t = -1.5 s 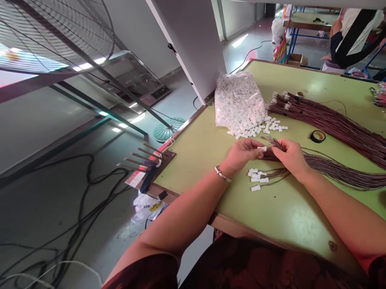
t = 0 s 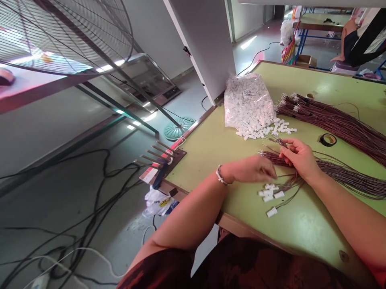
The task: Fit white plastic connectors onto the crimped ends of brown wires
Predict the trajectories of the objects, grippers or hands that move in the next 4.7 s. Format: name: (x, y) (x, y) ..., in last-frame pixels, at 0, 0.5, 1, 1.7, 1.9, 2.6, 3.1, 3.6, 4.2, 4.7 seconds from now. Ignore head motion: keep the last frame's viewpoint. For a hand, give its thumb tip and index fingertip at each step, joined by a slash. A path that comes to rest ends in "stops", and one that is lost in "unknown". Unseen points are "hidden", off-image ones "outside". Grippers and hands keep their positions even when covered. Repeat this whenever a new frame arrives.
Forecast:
white plastic connector: hidden hidden (248, 136) (266, 150) (266, 152) (272, 153) (271, 154) (273, 154) stops
left hand: (270, 183)/(275, 182) (258, 147)/(259, 148) (249, 138)/(248, 137) (269, 145)/(264, 149) (271, 146)/(266, 151) (274, 155)/(271, 154) (278, 157)/(271, 157) (277, 156)/(271, 154) stops
right hand: (280, 149)/(279, 144) (271, 169)/(272, 164) (275, 155)/(277, 160) (280, 154)/(286, 160) (280, 154)/(286, 160) (282, 156)/(282, 159) (281, 158)/(280, 159) (281, 159)/(282, 161) stops

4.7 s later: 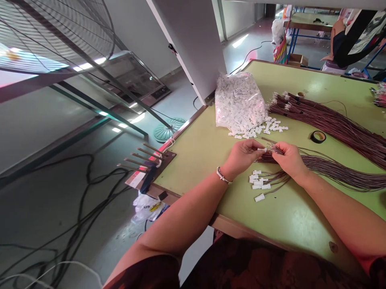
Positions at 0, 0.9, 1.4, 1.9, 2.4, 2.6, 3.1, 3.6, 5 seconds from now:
white plastic connector: hidden hidden hidden hidden hidden hidden hidden (227, 130) (255, 147)
left hand: (266, 151)/(263, 151) (265, 152)/(264, 153) (271, 154)/(265, 154) (270, 153)/(264, 153) (271, 155)/(266, 155) (269, 155)/(266, 155) (265, 159)/(264, 158) (233, 138)/(235, 136) (258, 141)/(255, 146)
right hand: (273, 155)/(275, 157) (273, 152)/(278, 156) (272, 152)/(275, 155) (273, 153)/(277, 157) (273, 155)/(280, 158) (273, 154)/(278, 158) (271, 152)/(274, 158) (272, 147)/(272, 147) (270, 152)/(271, 157)

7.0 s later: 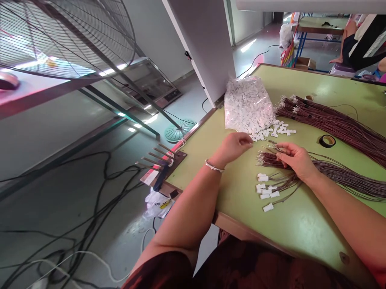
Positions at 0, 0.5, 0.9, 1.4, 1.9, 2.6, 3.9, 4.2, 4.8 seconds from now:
white plastic connector: hidden (249, 148) (249, 148) (266, 150) (267, 150) (270, 154) stops
left hand: (254, 151)/(257, 151) (247, 143)/(252, 142) (255, 151)/(249, 149) (266, 147)/(266, 148) (270, 150)/(266, 150) (274, 156)/(270, 155) (275, 154)/(271, 151) (274, 156)/(271, 155) (274, 152)/(270, 153)
right hand: (276, 154)/(275, 150) (279, 153)/(280, 157) (278, 153)/(281, 157) (278, 154)/(280, 160) (279, 155)/(280, 160) (278, 157)/(279, 162) (275, 154)/(275, 160) stops

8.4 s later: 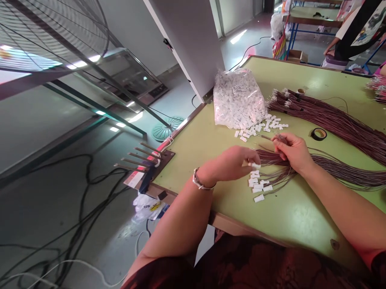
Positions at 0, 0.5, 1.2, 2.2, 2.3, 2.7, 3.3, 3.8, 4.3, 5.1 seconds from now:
bunch of brown wires with white connectors: (264, 183) (290, 205) (268, 189) stops
white plastic connector: hidden hidden (243, 134) (255, 145) (258, 146) (262, 146) (266, 149) (265, 148) (264, 187) hidden
left hand: (257, 169)/(261, 169) (280, 205)/(280, 210) (243, 140)/(247, 140) (262, 148)/(258, 144) (263, 149)/(259, 145) (264, 146)/(260, 147) (268, 148)/(263, 148) (268, 149)/(262, 149) (262, 178)/(263, 175) (259, 142)/(257, 146)
right hand: (271, 143)/(271, 145) (266, 149)/(266, 147) (268, 149)/(269, 153) (272, 149)/(272, 151) (271, 148)/(273, 151) (270, 148)/(271, 150) (270, 148)/(271, 152) (269, 149)/(269, 153) (270, 143)/(271, 147) (271, 149)/(275, 152)

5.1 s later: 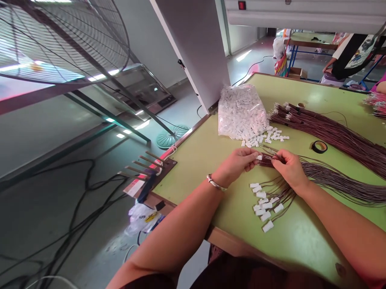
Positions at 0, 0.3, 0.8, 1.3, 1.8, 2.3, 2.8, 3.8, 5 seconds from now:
white plastic connector: (259, 157) (262, 161) (262, 159) (266, 163) (266, 162) (270, 191) hidden hidden hidden
white plastic connector: hidden hidden hidden hidden hidden hidden (245, 143) (260, 157) (262, 161)
left hand: (261, 154)/(259, 158) (266, 156)/(262, 161) (265, 154)/(261, 160) (267, 158)/(263, 163) (267, 158)/(263, 162) (273, 189)/(270, 190) (247, 146)/(246, 144) (261, 154)/(257, 155) (265, 158)/(259, 159)
right hand: (273, 161)/(277, 164) (273, 164)/(276, 166) (274, 165)/(277, 166) (272, 165)/(275, 167) (271, 163)/(275, 166) (274, 155)/(275, 160) (271, 158)/(270, 160) (272, 160)/(275, 165) (271, 162)/(272, 164)

